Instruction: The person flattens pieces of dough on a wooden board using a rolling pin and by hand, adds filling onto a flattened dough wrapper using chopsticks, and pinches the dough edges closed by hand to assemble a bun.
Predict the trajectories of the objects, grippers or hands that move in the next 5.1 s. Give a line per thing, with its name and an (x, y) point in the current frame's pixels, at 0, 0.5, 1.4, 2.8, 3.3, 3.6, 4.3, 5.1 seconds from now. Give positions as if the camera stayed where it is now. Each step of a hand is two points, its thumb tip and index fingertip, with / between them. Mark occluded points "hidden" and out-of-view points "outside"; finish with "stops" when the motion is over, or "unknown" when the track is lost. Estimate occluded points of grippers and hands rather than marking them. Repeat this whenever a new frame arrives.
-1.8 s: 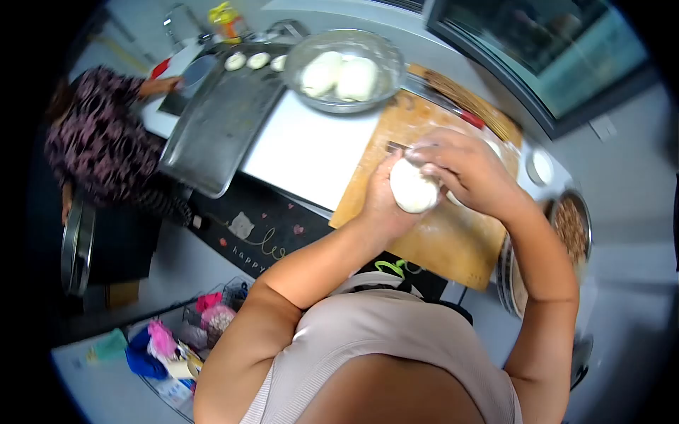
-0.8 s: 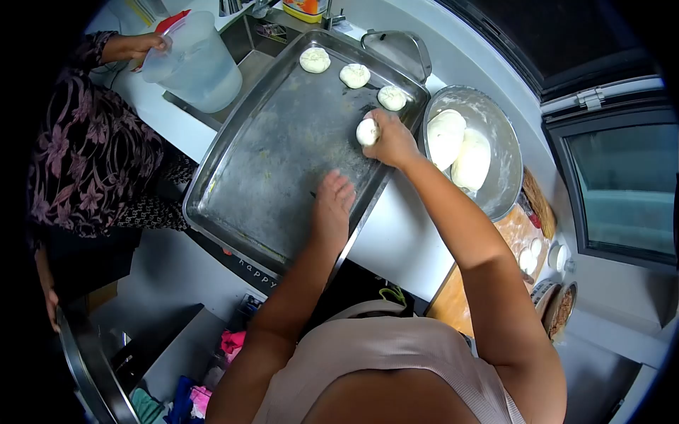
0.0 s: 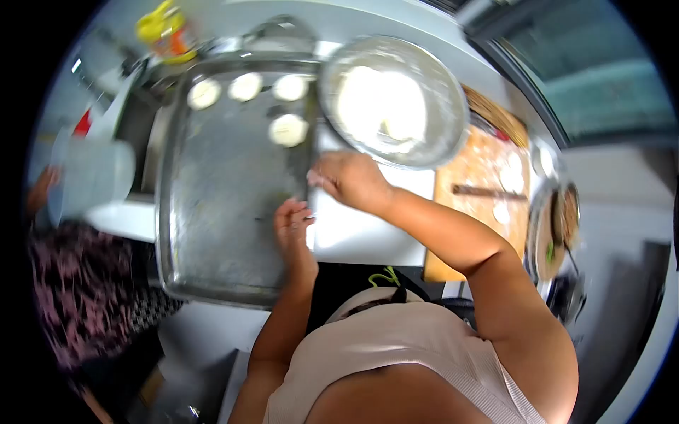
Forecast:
wooden rolling pin: (489, 193) (489, 193) (481, 224) (478, 229) (485, 215) (481, 211) (486, 235) (489, 228)
round white dough piece: (502, 213) (502, 213) (488, 198) (487, 198) (487, 203) (490, 204) (488, 205) (493, 214)
left hand: (295, 215)/(294, 202) (483, 219)/(488, 207) (474, 227)/(479, 218) (473, 229)/(477, 217) (492, 196)/(490, 173) (490, 189)/(487, 168) (487, 230)/(485, 208) (494, 220)/(492, 197)
right hand: (316, 183)/(319, 177) (517, 217)/(517, 217) (493, 194)/(491, 185) (486, 193)/(486, 185) (485, 197)/(485, 190) (490, 204)/(487, 199) (490, 199)/(489, 192) (496, 205)/(495, 201)

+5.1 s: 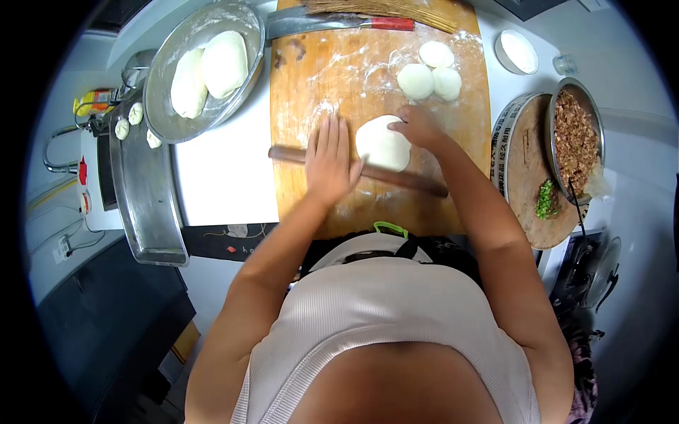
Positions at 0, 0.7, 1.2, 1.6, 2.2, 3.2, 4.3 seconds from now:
wooden rolling pin: (360, 169) (360, 157) (353, 186) (353, 187) (352, 187) (353, 178) (360, 183)
round white dough piece: (383, 144) (382, 135) (379, 140) (376, 137) (329, 56) stops
round white dough piece: (415, 82) (415, 82) (415, 82) (415, 82) (413, 82) (361, 152) (378, 159)
left hand: (363, 155)/(343, 120) (371, 142)/(350, 103) (347, 196)/(346, 169) (344, 196)/(345, 172) (344, 196)/(344, 172) (343, 192)/(338, 170) (345, 197)/(340, 173)
right hand: (389, 129)/(397, 123) (386, 134)/(392, 119) (347, 160)/(343, 118) (374, 138)/(386, 111) (385, 53)/(388, 46) (367, 147)/(370, 122) (401, 151)/(403, 129)

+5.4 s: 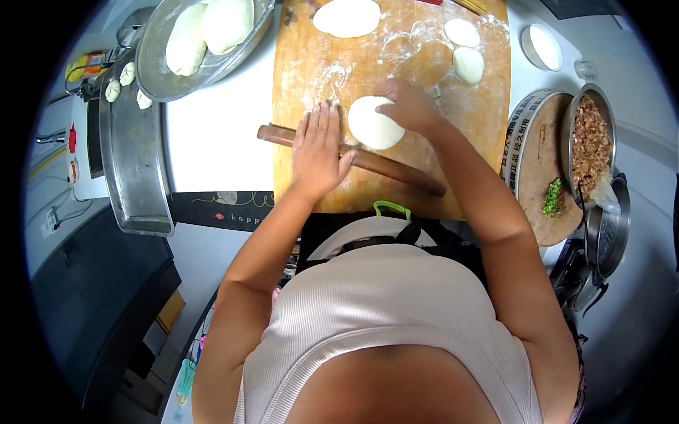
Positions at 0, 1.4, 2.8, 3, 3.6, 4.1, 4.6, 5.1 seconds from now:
wooden rolling pin: (353, 157) (359, 157) (378, 135) (363, 164) stops
round white dough piece: (376, 122) (398, 107) (409, 119) (414, 119) (413, 115) (395, 105) (399, 17) (399, 17)
round white dough piece: (462, 33) (462, 33) (462, 33) (462, 33) (462, 33) (462, 33) (461, 34) (368, 120)
left hand: (353, 149)/(336, 110) (362, 153)/(345, 117) (397, 112)/(376, 71) (367, 174)/(355, 134) (369, 172)/(359, 136) (369, 173)/(361, 141) (362, 175)/(363, 146) (353, 167)/(360, 151)
right hand: (375, 111)/(380, 92) (407, 94)/(412, 87) (419, 107)/(424, 98) (409, 107)/(421, 76) (414, 98)/(429, 71) (400, 94)/(404, 78) (450, 34)/(471, 27) (371, 107)/(374, 96)

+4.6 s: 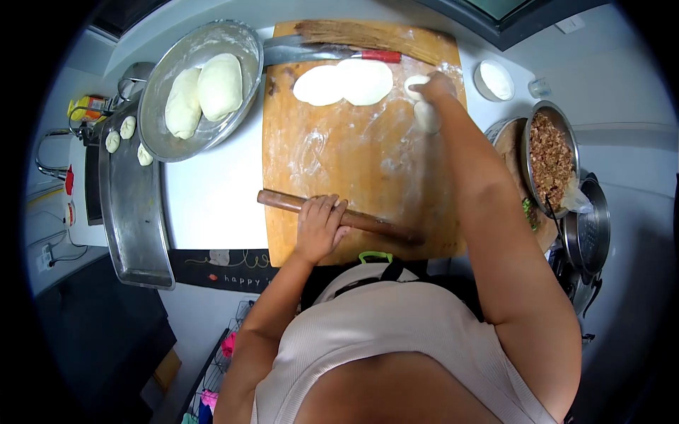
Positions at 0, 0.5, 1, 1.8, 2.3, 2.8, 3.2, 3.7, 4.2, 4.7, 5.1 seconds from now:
wooden rolling pin: (342, 216) (343, 218) (332, 220) (338, 231) (346, 227) (350, 226) (351, 225) (364, 170) (371, 151) (348, 205) (347, 176)
round white dough piece: (419, 87) (346, 179) (342, 183) (363, 175) (369, 169) (371, 162) (367, 167) (388, 158) (390, 154) (379, 163) (362, 174)
left hand: (346, 227)/(344, 202) (337, 221)/(341, 207) (329, 228)/(336, 210) (337, 237)/(342, 222) (340, 234)/(345, 218) (343, 232)/(352, 217) (347, 231)/(352, 215) (364, 179)/(372, 161) (383, 148)/(376, 108) (334, 206)/(337, 187) (355, 137)/(339, 107)
right hand: (410, 90)/(428, 78) (348, 167)/(349, 156) (344, 184)/(344, 162) (366, 194)/(351, 187) (368, 183)/(351, 173) (376, 162)/(382, 140) (368, 167)/(371, 153) (410, 163)/(424, 139) (408, 157)/(425, 129) (375, 155)/(379, 145) (354, 162)/(359, 152)

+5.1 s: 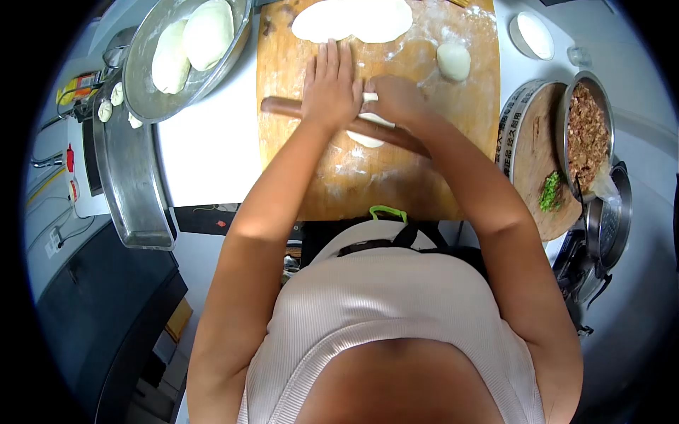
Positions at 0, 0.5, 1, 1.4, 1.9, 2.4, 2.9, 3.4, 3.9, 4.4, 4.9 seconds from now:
wooden rolling pin: (353, 123) (358, 119) (358, 123) (359, 118) (362, 118) (364, 125) (360, 162) (371, 146) (356, 133) (371, 146) (360, 160)
round white dough piece: (371, 121) (378, 108) (381, 109) (382, 108) (393, 108) (397, 113) (373, 124) (397, 119) (399, 116) (398, 119) (400, 127)
left hand: (364, 78)/(344, 44) (365, 74)/(340, 42) (368, 85)/(347, 52) (372, 80)/(347, 47) (374, 72)/(347, 42) (381, 93)/(354, 58) (350, 177)/(345, 143) (346, 190)/(336, 166) (347, 187)/(336, 169) (348, 191)/(339, 169) (352, 180)/(346, 150)
right hand: (362, 107)/(370, 96) (373, 105)/(379, 91) (377, 100)/(383, 88) (382, 105)/(387, 90) (397, 106)/(404, 96) (402, 105)/(410, 97) (360, 135)/(350, 97) (396, 95)/(394, 71) (399, 100)/(404, 93) (406, 108)/(398, 95) (412, 123)/(416, 109)

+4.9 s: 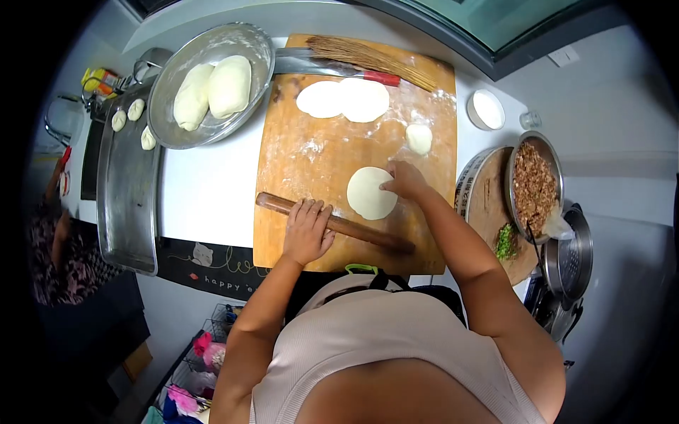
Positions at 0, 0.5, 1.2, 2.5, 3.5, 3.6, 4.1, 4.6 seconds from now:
wooden rolling pin: (336, 223) (337, 222) (337, 203) (336, 225) stops
round white dough piece: (372, 193) (373, 192) (373, 191) (373, 191) (373, 191) (373, 191) (404, 95) (404, 95)
round white dough piece: (419, 138) (419, 138) (419, 138) (419, 138) (419, 138) (419, 138) (420, 138) (354, 191)
left hand: (331, 233)/(329, 207) (332, 232)/(330, 207) (247, 318)/(230, 326) (319, 227)/(321, 204) stops
right hand: (383, 189)/(387, 179) (384, 189)/(389, 181) (392, 142)/(388, 139) (385, 145)/(383, 143) (375, 179)/(386, 166) (375, 185)/(385, 172) (423, 122)/(432, 118) (364, 178)/(366, 163)

